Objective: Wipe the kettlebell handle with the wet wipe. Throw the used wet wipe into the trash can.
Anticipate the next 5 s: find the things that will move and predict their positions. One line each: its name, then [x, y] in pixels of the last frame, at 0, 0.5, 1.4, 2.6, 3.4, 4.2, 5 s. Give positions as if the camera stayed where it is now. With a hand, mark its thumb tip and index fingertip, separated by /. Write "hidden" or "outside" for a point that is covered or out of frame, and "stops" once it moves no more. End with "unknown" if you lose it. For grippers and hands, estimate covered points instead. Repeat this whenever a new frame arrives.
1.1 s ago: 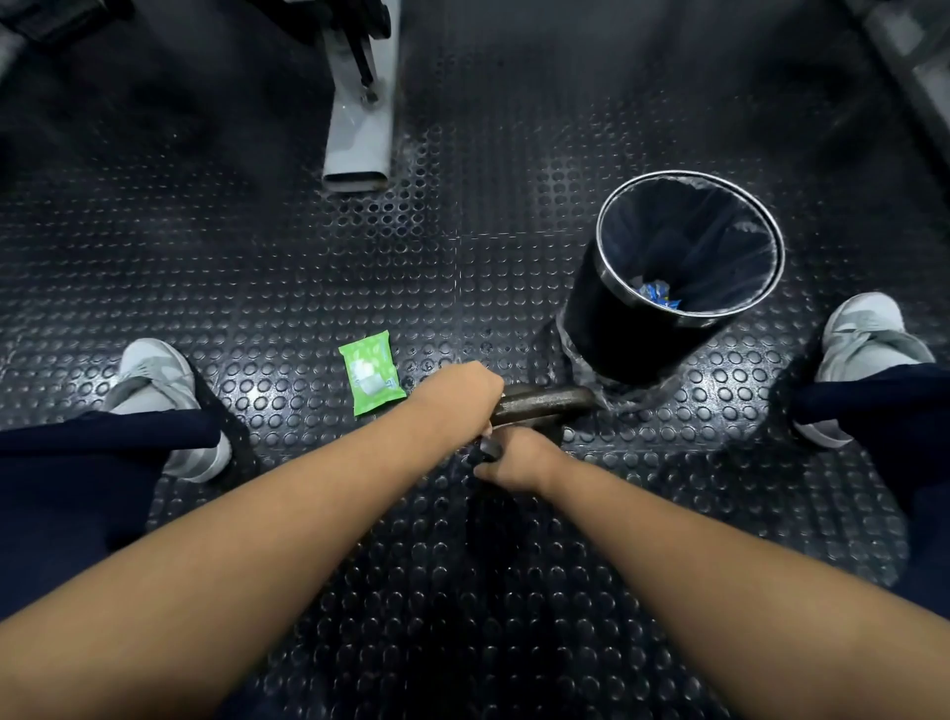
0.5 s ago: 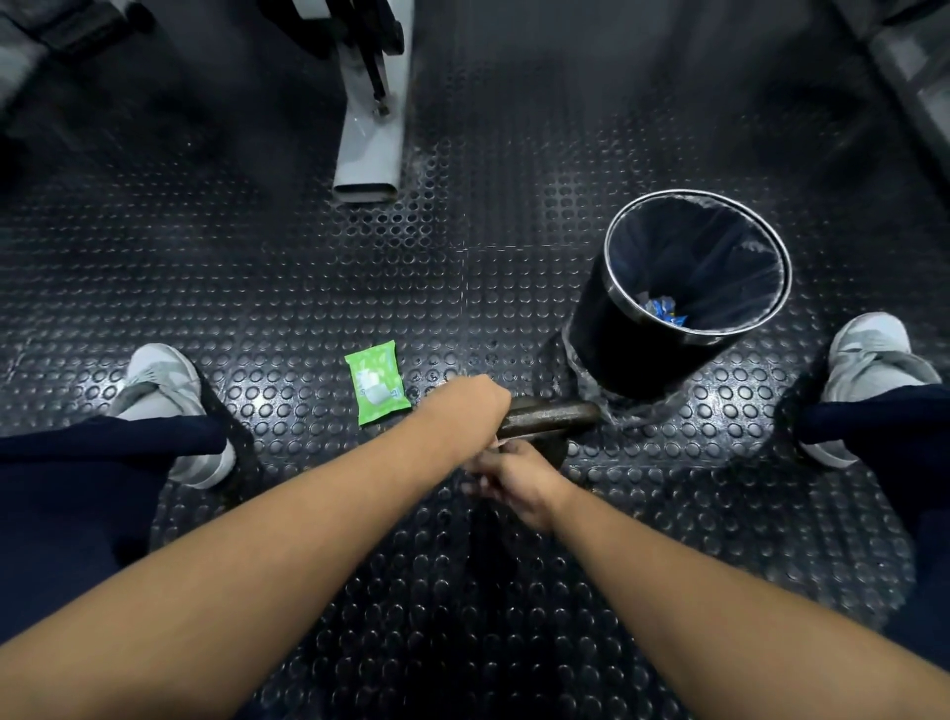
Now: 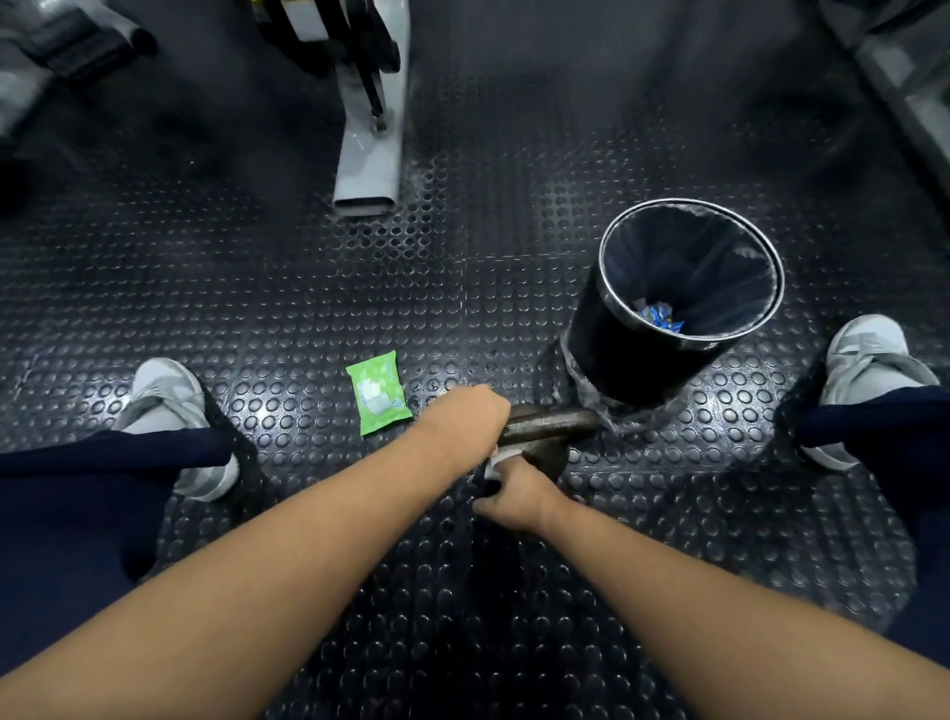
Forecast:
white wet wipe: [500, 462] [497, 465] [495, 460] [493, 463] [492, 465] [521, 478] [636, 263]
left hand: [482, 439]/[481, 433] [483, 437]/[479, 432] [488, 438]/[482, 431] [487, 437]/[483, 429] [485, 441]/[478, 433] [504, 448]/[475, 439] [590, 288]/[624, 280]
right hand: [477, 502]/[483, 490] [484, 489]/[490, 490] [489, 486]/[491, 492] [484, 483]/[485, 481] [483, 491]/[484, 478] [523, 476]/[534, 486] [647, 260]/[627, 270]

